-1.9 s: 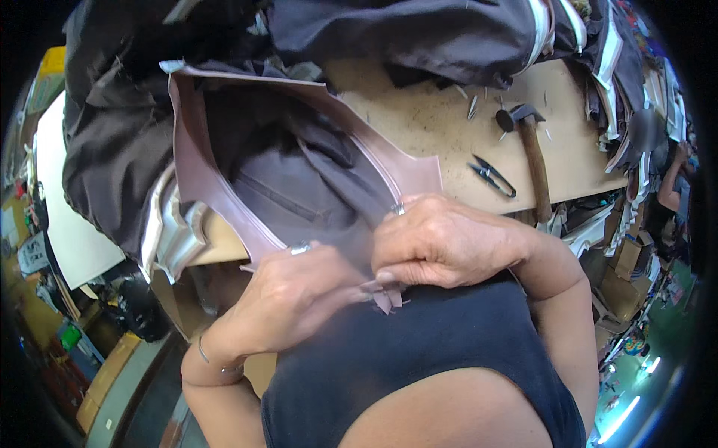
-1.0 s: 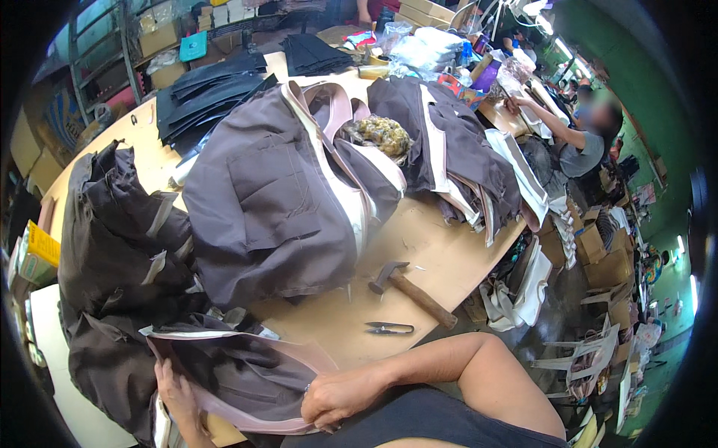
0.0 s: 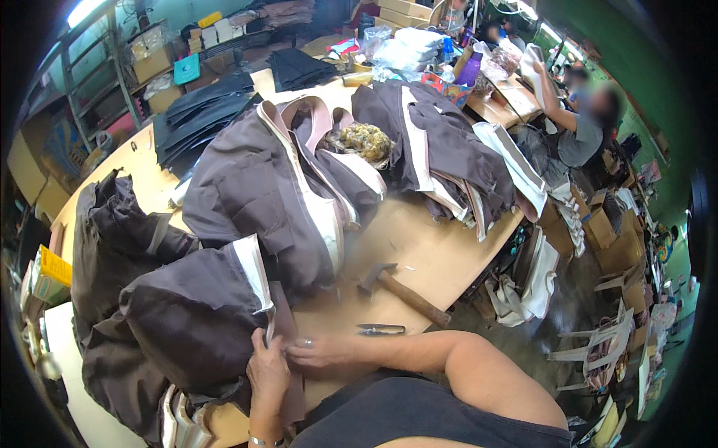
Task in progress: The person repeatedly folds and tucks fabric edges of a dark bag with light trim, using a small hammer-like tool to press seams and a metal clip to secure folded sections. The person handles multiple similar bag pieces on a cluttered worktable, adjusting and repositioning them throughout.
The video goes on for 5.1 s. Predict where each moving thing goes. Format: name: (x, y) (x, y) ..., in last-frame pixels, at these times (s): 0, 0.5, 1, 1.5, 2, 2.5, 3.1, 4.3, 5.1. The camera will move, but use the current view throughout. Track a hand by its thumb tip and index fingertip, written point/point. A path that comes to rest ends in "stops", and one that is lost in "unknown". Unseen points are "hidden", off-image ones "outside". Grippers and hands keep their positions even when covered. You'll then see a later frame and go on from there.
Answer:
dark bag lining with pink trim: (202, 323) (212, 326) (211, 328) (210, 329) (213, 329) (217, 332) (218, 338) (221, 338) (180, 347)
wooden-handled hammer: (404, 295) (404, 295) (396, 289) (378, 304) (339, 331) (342, 321) (333, 336) (340, 331) hidden
left hand: (276, 354)/(278, 341) (279, 357)/(273, 353) (279, 358)/(272, 353) (278, 358)/(271, 351) (280, 356)/(273, 347) (283, 353)/(277, 340) (284, 352)/(279, 339) (286, 349)/(279, 338) (258, 400)/(254, 395)
right hand: (308, 361)/(291, 356) (309, 358)/(291, 351) (397, 307)/(395, 290) (389, 323)/(377, 295) (342, 341)/(310, 333) (352, 321)/(322, 316) (340, 333)/(311, 330) (344, 335)/(324, 333) (210, 316)/(184, 300)

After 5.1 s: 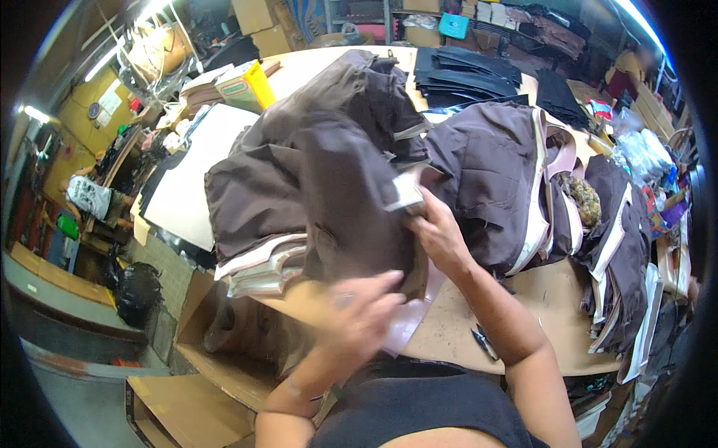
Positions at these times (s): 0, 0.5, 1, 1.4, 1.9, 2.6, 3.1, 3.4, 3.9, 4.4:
dark bag lining with pink trim: (359, 218) (323, 274) (411, 254) (417, 259) (394, 280) (408, 275) (416, 280) (421, 283) stops
black thread snips: (485, 343) (485, 343) (485, 343) (485, 343) (485, 343) (485, 343) (504, 330) (496, 323) stops
left hand: (389, 305)/(395, 299) (330, 353)/(303, 313) (372, 330)/(367, 307) (412, 308)/(402, 302) (416, 308)/(421, 302) (455, 301)/(445, 298) (475, 304)/(474, 299) (481, 307)/(482, 304) (484, 307)/(483, 301) (483, 311)/(483, 307)
right hand: (409, 220)/(399, 192) (327, 234)/(299, 207) (425, 324)/(407, 313) (425, 306)/(423, 292) (435, 298)/(427, 294) (495, 339)/(500, 328) (498, 332)/(493, 331) (505, 310)/(484, 322) (501, 308)/(484, 323) (500, 306)/(485, 322)

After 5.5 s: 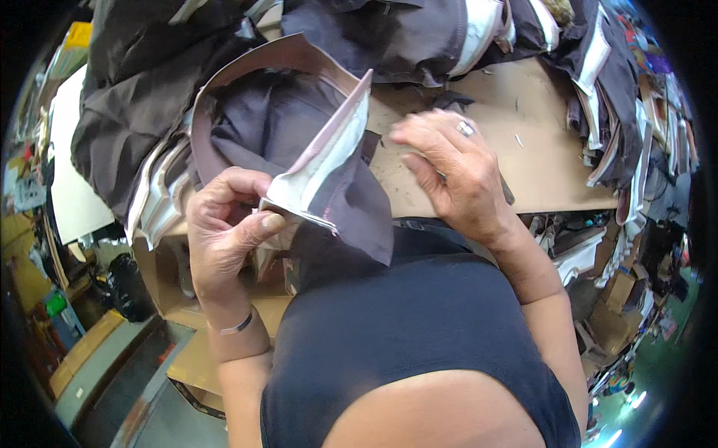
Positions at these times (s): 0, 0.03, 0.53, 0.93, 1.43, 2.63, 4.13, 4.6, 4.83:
dark bag lining with pink trim: (294, 146) (288, 152) (250, 177) (246, 172) (249, 172) (256, 185) (270, 189) stops
left hand: (282, 219)/(265, 189) (278, 229)/(263, 197) (265, 241)/(258, 210) (273, 226)/(282, 209) (300, 258)/(286, 222) (303, 247)/(302, 242) (343, 271)/(330, 247) (340, 253)/(324, 240) (311, 243)/(307, 229)
right hand: (404, 165)/(404, 138) (383, 168)/(376, 136) (311, 194)/(293, 183) (315, 196)/(299, 186) (312, 216)/(300, 196) (313, 216)/(310, 206) (337, 223)/(331, 212) (344, 228)/(338, 212) (344, 228)/(339, 210)

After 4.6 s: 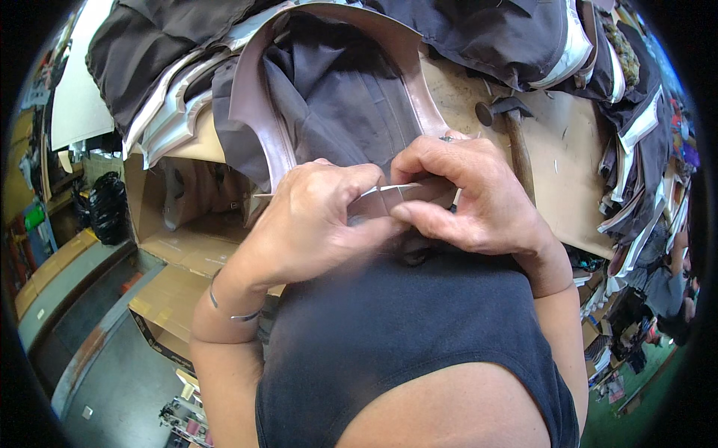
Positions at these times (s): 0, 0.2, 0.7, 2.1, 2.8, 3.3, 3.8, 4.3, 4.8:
dark bag lining with pink trim: (334, 132) (333, 132) (332, 132) (338, 140) (344, 143) (348, 149) (350, 149) stops
left hand: (385, 225)/(370, 206) (362, 206)/(361, 189) (347, 199)/(353, 179) (379, 215)/(381, 225) (370, 226)/(371, 226) (377, 232)/(379, 227) (374, 254)/(399, 238) (366, 259)/(387, 250) (374, 261)/(394, 249)
right hand: (409, 199)/(409, 180) (408, 200)/(407, 179) (404, 197)/(399, 174) (408, 224)/(389, 219) (420, 226)/(417, 199) (439, 233)/(439, 213) (441, 211)/(429, 209) (427, 234)/(425, 227) (423, 239)/(428, 232)

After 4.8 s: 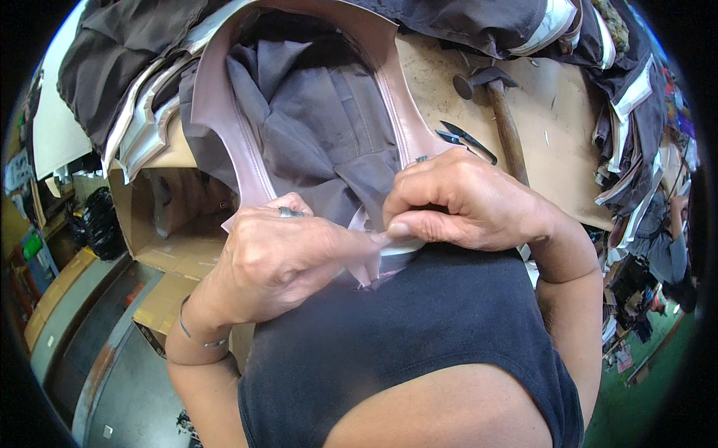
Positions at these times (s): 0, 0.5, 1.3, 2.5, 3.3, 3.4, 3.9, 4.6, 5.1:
dark bag lining with pink trim: (314, 143) (314, 146) (314, 146) (318, 145) (315, 123) (321, 117) (260, 1) (281, 35) (281, 40)
wooden-handled hammer: (505, 121) (505, 121) (505, 121) (505, 121) (505, 121) (505, 121) (505, 121) (524, 131) (485, 97)
left hand: (349, 258)/(369, 244) (355, 262)/(366, 251) (357, 256)/(348, 244) (346, 266)/(322, 259) (232, 78)/(231, 58) (208, 69)/(214, 46) (348, 50)/(372, 23) (369, 81)/(363, 68) (371, 80)/(361, 70)
right hand: (400, 231)/(406, 222) (395, 240)/(402, 224) (385, 254)/(391, 238) (424, 232)/(420, 216) (387, 298)/(385, 281) (386, 289)/(385, 272) (380, 113)/(373, 99) (494, 130)/(505, 95) (466, 103)/(450, 61)

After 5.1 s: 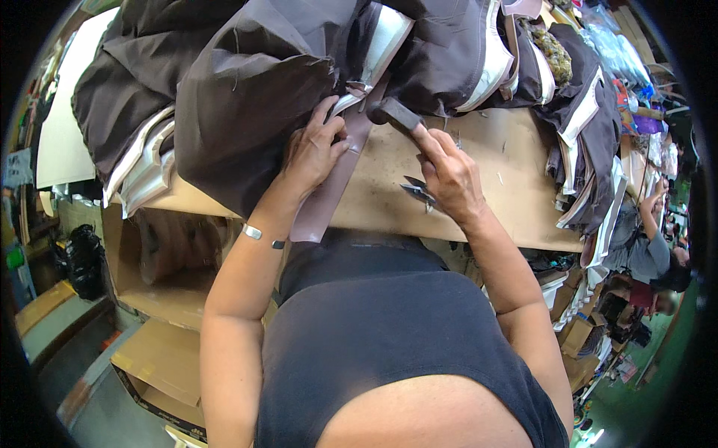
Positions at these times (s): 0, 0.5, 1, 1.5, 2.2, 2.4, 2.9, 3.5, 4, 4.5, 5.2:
dark bag lining with pink trim: (275, 106) (272, 111) (270, 111) (276, 101) (289, 88) (261, 91) (243, 122) (224, 119) (239, 153) (295, 153) (315, 154)
wooden-handled hammer: (429, 148) (421, 158) (403, 186) (397, 210) (469, 178) (469, 178) (469, 178) (469, 178) hidden hidden hidden
left hand: (347, 145)/(339, 135) (347, 146)/(340, 136) (345, 144)/(338, 135) (343, 140)/(339, 133) (269, 103)/(253, 35) (215, 112)/(210, 46) (188, 81)/(183, 94) (164, 73)/(153, 77) (101, 80)/(100, 71) (246, 178)/(239, 146) (252, 203)/(249, 186)
right hand: (425, 158)/(408, 124) (421, 176)/(408, 138) (410, 196)/(387, 166) (398, 214)/(372, 190) (420, 169)/(409, 139) (363, 155)/(346, 135) (315, 198)/(304, 184) (304, 222)/(293, 208) (450, 241)/(456, 172) (382, 156)/(365, 38) (473, 189)/(495, 149)

